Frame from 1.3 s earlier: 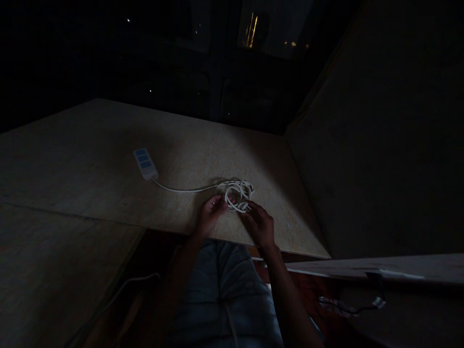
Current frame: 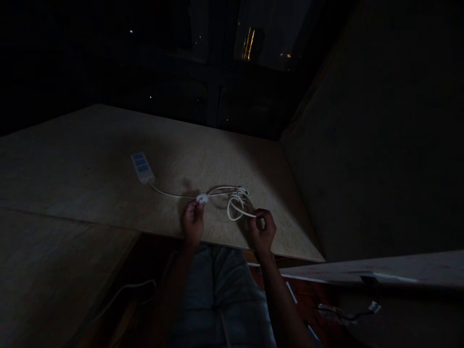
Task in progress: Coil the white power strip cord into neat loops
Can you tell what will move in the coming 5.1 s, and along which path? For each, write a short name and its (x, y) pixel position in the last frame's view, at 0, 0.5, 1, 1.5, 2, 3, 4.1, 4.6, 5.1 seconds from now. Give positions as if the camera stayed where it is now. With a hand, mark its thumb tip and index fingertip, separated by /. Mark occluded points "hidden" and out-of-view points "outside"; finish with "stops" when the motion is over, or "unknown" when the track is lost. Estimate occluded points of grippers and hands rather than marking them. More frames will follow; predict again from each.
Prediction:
white power strip with cord: (231, 195) (226, 199) (229, 203) (228, 214) (231, 202) (221, 182) (226, 178) stops
left hand: (202, 204)/(202, 204) (194, 183)/(191, 186) (218, 159)/(214, 161) (254, 175)/(253, 177) (222, 195)/(226, 191) (198, 176)/(195, 175) (235, 211)/(243, 197) (238, 209)/(242, 198) (232, 205)/(237, 198)
right hand: (253, 217)/(254, 217) (246, 225)/(239, 225) (253, 216)/(250, 210) (238, 193)/(239, 182) (264, 172)/(266, 175) (319, 175)/(326, 175) (265, 192)/(266, 197) (259, 207)/(258, 202) (247, 213)/(244, 206)

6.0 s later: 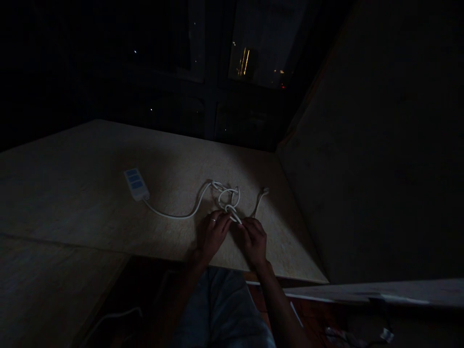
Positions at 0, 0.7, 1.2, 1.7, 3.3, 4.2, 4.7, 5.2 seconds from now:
white power strip with cord: (221, 195) (218, 198) (215, 201) (220, 200) (224, 196) (222, 204) (217, 205) (224, 212)
left hand: (229, 221)/(231, 216) (210, 214)/(210, 212) (216, 225)/(212, 209) (216, 226)/(222, 222) (271, 238)/(275, 226) (192, 199)/(193, 197) (167, 214)/(164, 205) (214, 208)/(224, 191)
right hand: (241, 227)/(237, 222) (246, 221)/(242, 216) (240, 219)/(238, 218) (246, 218)/(245, 218) (245, 237)/(248, 223) (289, 202)/(277, 212) unknown

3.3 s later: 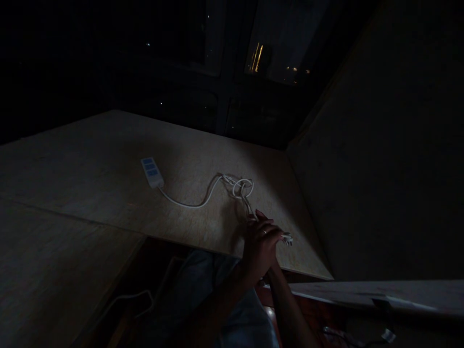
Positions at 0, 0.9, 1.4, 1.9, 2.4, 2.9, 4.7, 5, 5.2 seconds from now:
white power strip with cord: (235, 188) (232, 196) (226, 196) (233, 204) (227, 200) (222, 202) (222, 201) (229, 202) (221, 203)
left hand: (280, 230)/(284, 219) (203, 190)/(204, 188) (180, 201)/(177, 193) (224, 199)/(234, 184) (226, 190)/(234, 187) (220, 197)/(216, 192) (235, 220)/(242, 216) (229, 210)/(235, 208) (207, 196)/(207, 196)
right hand: (254, 228)/(256, 215) (299, 198)/(286, 206) unknown

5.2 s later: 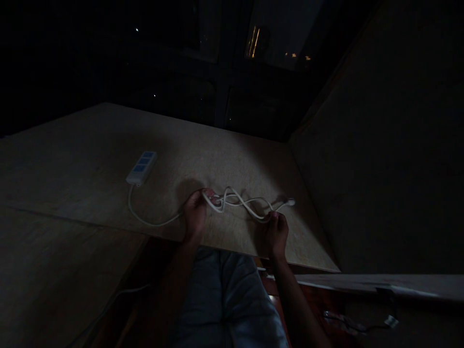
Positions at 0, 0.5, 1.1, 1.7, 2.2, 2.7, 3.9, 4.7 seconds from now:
white power strip with cord: (225, 200) (216, 205) (213, 204) (212, 204) (210, 207) (215, 198) (236, 205) (236, 206)
left hand: (210, 194)/(210, 194) (193, 208)/(191, 205) (225, 247)/(232, 240) (204, 236)/(191, 209) (199, 227)/(186, 205) (210, 179)/(200, 174) (295, 202)/(295, 215) (218, 215)/(216, 210)
right hand: (275, 213)/(268, 218) (275, 213)/(268, 217) (271, 215)/(271, 216) (268, 220)/(270, 219) (267, 223)/(269, 222) (262, 226)/(263, 223) (272, 231)/(267, 235) (299, 213)/(299, 212)

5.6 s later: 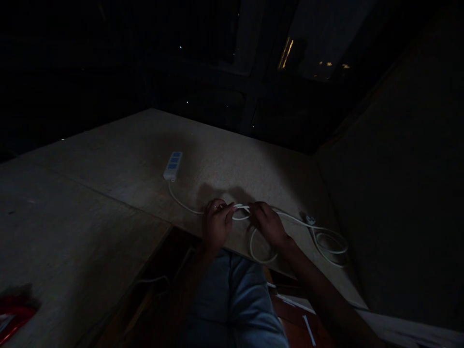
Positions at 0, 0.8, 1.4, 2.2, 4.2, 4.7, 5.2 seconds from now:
white power strip with cord: (241, 211) (247, 211) (243, 216) (255, 211) (257, 208) (258, 206) (262, 203)
left hand: (234, 209)/(237, 205) (232, 210)/(231, 202) (231, 205)/(231, 205) (221, 203)/(222, 203) (185, 204)/(188, 204) (184, 199)/(186, 210) (213, 212)/(212, 205)
right hand: (252, 213)/(247, 205) (276, 211)/(277, 202) (245, 206)/(242, 203) unknown

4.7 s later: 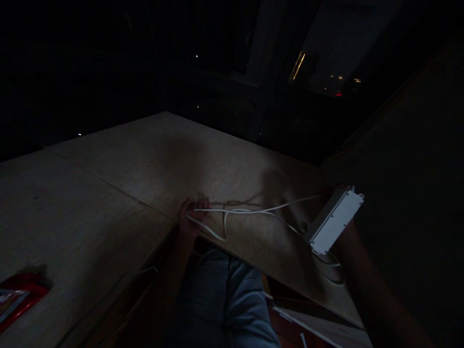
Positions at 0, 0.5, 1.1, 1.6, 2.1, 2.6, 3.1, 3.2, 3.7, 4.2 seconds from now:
white power strip with cord: (261, 212) (265, 209) (258, 213) (264, 212) (265, 218) (267, 218) (266, 219) (267, 219) (267, 215) hidden
left hand: (190, 199)/(191, 209) (217, 214)/(216, 207) (226, 212)/(223, 209) (227, 213)/(224, 210) (220, 208)/(214, 206) (216, 209)/(212, 205) (233, 182)/(230, 177) (251, 182)/(249, 173) (250, 189)/(254, 182) unknown

